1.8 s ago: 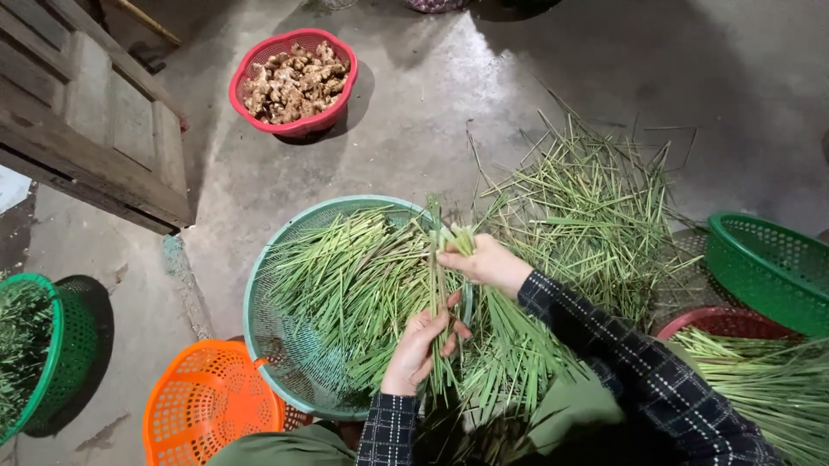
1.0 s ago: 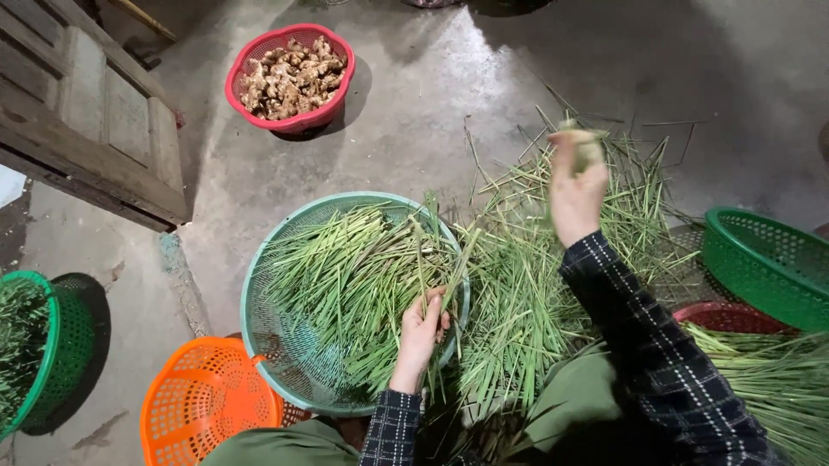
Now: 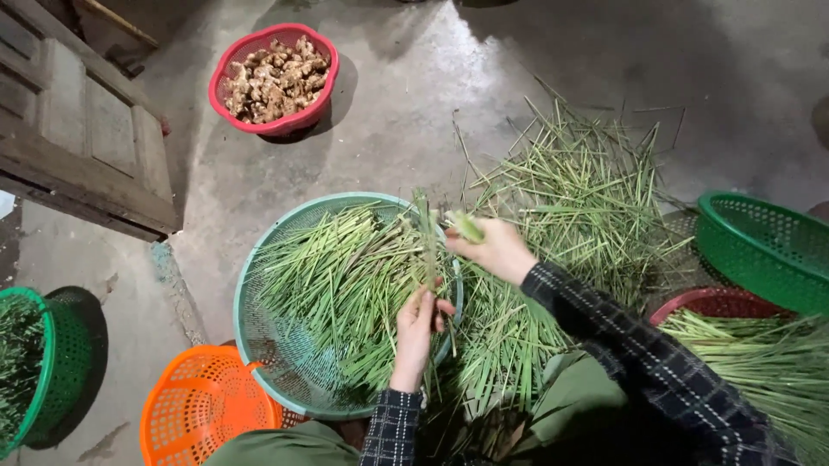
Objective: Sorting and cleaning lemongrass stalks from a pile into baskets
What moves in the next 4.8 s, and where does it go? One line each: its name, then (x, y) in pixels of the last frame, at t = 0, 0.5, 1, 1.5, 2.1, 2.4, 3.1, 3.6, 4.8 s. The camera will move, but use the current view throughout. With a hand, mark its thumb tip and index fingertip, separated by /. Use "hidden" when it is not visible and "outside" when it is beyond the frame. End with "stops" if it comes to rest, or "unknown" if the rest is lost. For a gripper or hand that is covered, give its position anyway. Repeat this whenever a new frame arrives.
bundle of thick lemongrass stalks: (477, 242) (475, 247) (460, 295) (485, 259) (456, 268) (453, 277) (501, 239) (519, 209) (481, 250)
left hand: (429, 292)/(441, 280) (426, 289)/(442, 292) (428, 269)/(443, 246) (388, 328)/(393, 320) (443, 295)/(437, 288) (429, 290)/(425, 288) (359, 247)/(359, 249) (323, 248)/(313, 245) (442, 258)/(454, 263)
right hand: (449, 245)/(457, 239) (471, 242)/(468, 231) (460, 286)/(442, 280) (451, 233)/(451, 228) (449, 216)/(429, 218) (440, 224)/(425, 229) (480, 203)/(477, 206) (507, 173)/(504, 198) (463, 248)/(470, 254)

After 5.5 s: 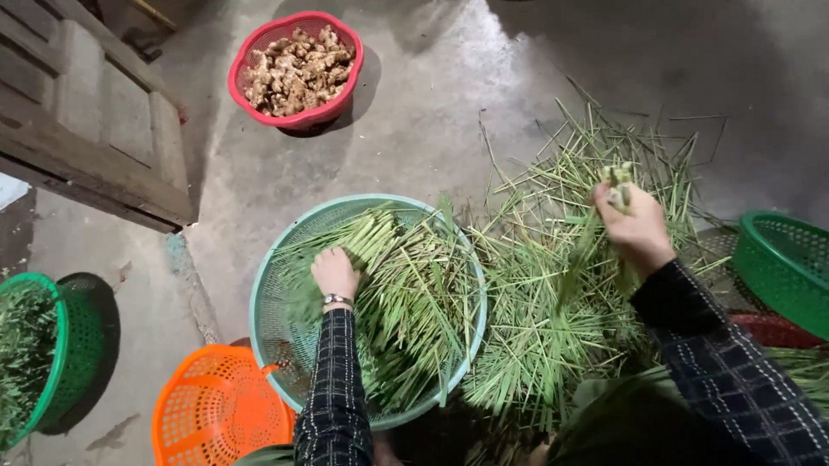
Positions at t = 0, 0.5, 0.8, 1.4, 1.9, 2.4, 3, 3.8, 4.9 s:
bundle of thick lemongrass stalks: (618, 217) (571, 228) (503, 247) (492, 266) (507, 249) (524, 239) (507, 242) (484, 265) (510, 271)
large handful of lemongrass stalks: (355, 256) (338, 245) (370, 273) (422, 299) (424, 294) (421, 287) (414, 292) (422, 293) (429, 310)
left hand: (354, 271)/(340, 256) (355, 250)/(338, 239) (377, 256)/(361, 255) (447, 313)/(432, 300) (445, 305)/(427, 292) (432, 298)/(420, 294) (433, 301)/(420, 294) (458, 293)/(435, 288) (455, 320)/(455, 313)
right hand: (596, 182)/(591, 200) (544, 199)/(538, 207) (481, 254)/(496, 253) (456, 262)/(466, 262) (473, 251)/(492, 230) (496, 221)/(493, 234) (490, 236)/(500, 241) (462, 255)/(464, 265) (486, 221)/(469, 228)

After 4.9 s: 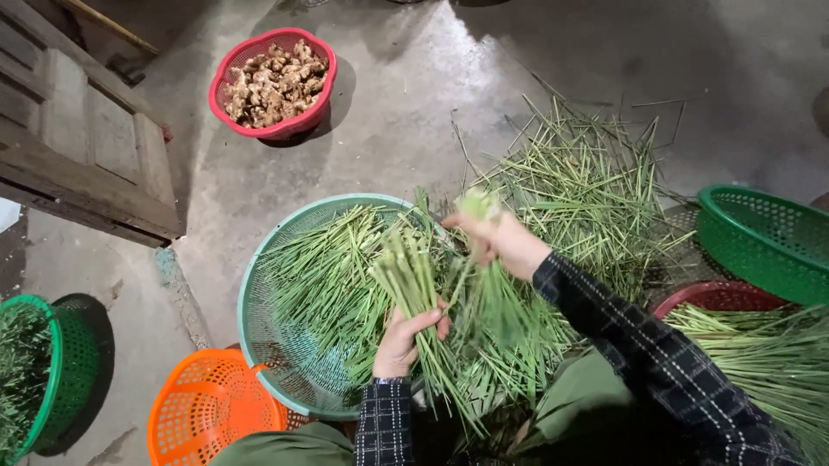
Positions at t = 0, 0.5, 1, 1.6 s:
bundle of thick lemongrass stalks: (488, 256) (482, 251) (458, 271) (464, 267)
left hand: (441, 308)/(441, 302) (440, 301)/(437, 287) (448, 289)/(448, 287) (448, 306)/(449, 288)
right hand: (462, 210)/(448, 219) (453, 225)/(456, 222) (435, 268)/(440, 259) (440, 264)/(432, 257)

